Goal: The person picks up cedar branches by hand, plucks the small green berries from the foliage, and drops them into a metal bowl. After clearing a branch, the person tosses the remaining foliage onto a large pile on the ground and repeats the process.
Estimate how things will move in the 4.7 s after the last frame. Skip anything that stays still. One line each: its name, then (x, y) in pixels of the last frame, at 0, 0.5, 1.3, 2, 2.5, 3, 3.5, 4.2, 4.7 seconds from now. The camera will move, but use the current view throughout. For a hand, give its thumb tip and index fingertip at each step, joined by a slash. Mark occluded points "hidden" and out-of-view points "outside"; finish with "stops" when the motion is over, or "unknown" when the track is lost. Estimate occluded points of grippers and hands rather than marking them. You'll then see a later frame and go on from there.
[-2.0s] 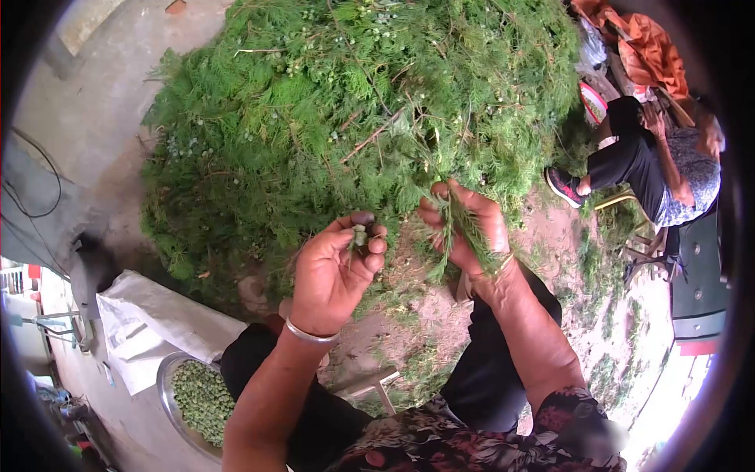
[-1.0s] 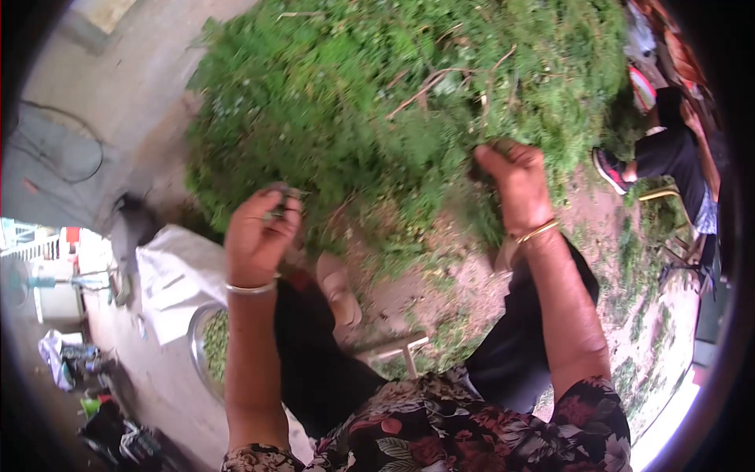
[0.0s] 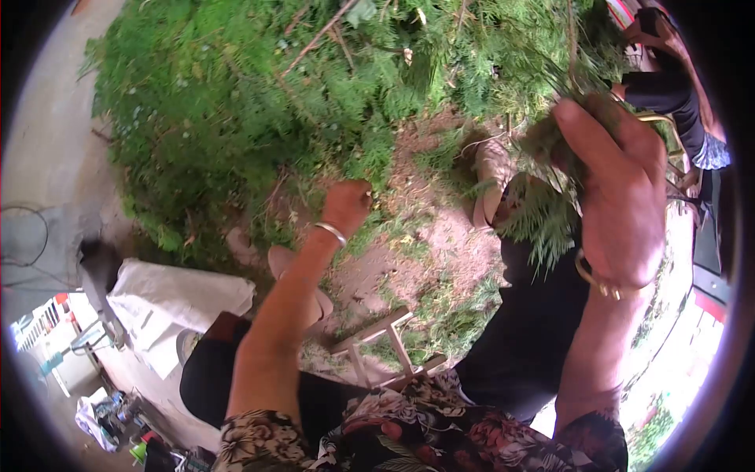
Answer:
cedar branch with thin brown stem: (569, 112) (589, 114) (568, 125) (550, 137) (528, 130) (523, 133) (517, 134) stops
handful of small green berries: hidden (367, 201) (367, 201) (367, 201) (372, 204) (360, 200) (346, 221) (371, 207) (367, 210)
left hand: (365, 199)/(368, 189) (407, 187)/(406, 180) (380, 192)/(379, 189) (357, 218)/(354, 222) (364, 203)/(358, 199) (364, 198)/(361, 196) (349, 206)/(348, 205) (375, 202)/(367, 201) (368, 206)/(367, 203)
right hand: (572, 108)/(557, 111) (605, 137)/(593, 147) (579, 146)/(574, 161) (562, 166)/(555, 173) (532, 152)/(535, 167) (525, 156)/(530, 175) (518, 161)/(522, 177) (515, 163)/(524, 177) (514, 166)/(522, 177)

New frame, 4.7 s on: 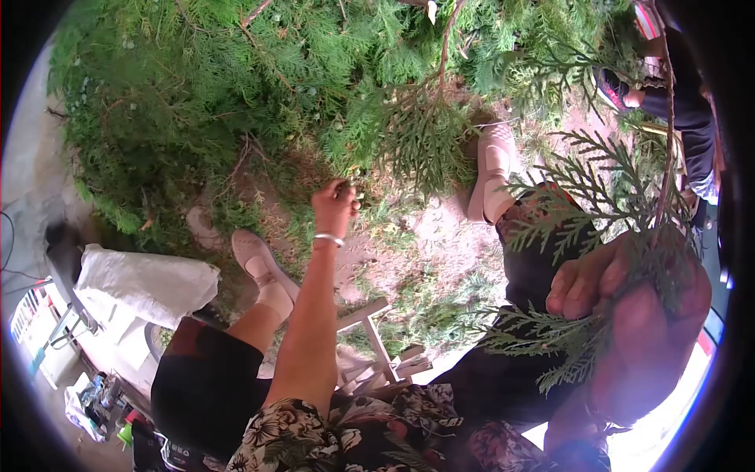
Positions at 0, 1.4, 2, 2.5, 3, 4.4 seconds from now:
cedar branch with thin brown stem: (643, 224) (631, 219) (639, 237) (650, 246) (609, 217) (335, 464)
left hand: (349, 189)/(347, 186) (356, 164)/(348, 167) (316, 204)/(314, 191) (319, 241)/(317, 237) (120, 390)/(122, 388) (199, 362)/(199, 360)
right hand: (640, 297)/(619, 278) (630, 298)/(608, 280) (644, 302)/(614, 277) (658, 274)/(634, 257) (666, 179)/(627, 165) outside

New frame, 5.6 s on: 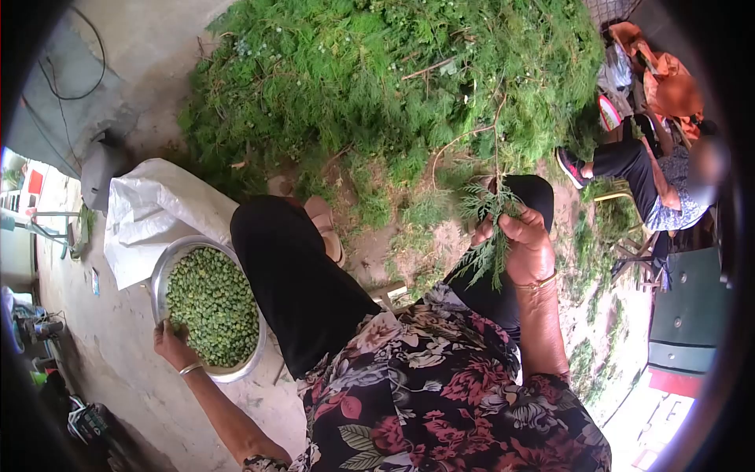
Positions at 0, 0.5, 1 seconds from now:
cedar branch with thin brown stem: (493, 201) (406, 229) (585, 244)
left hand: (167, 321)/(168, 319) (304, 280)/(302, 268) (451, 202)/(452, 176)
right hand: (505, 217)/(491, 215) (415, 260)/(407, 252) (582, 260)/(578, 257)

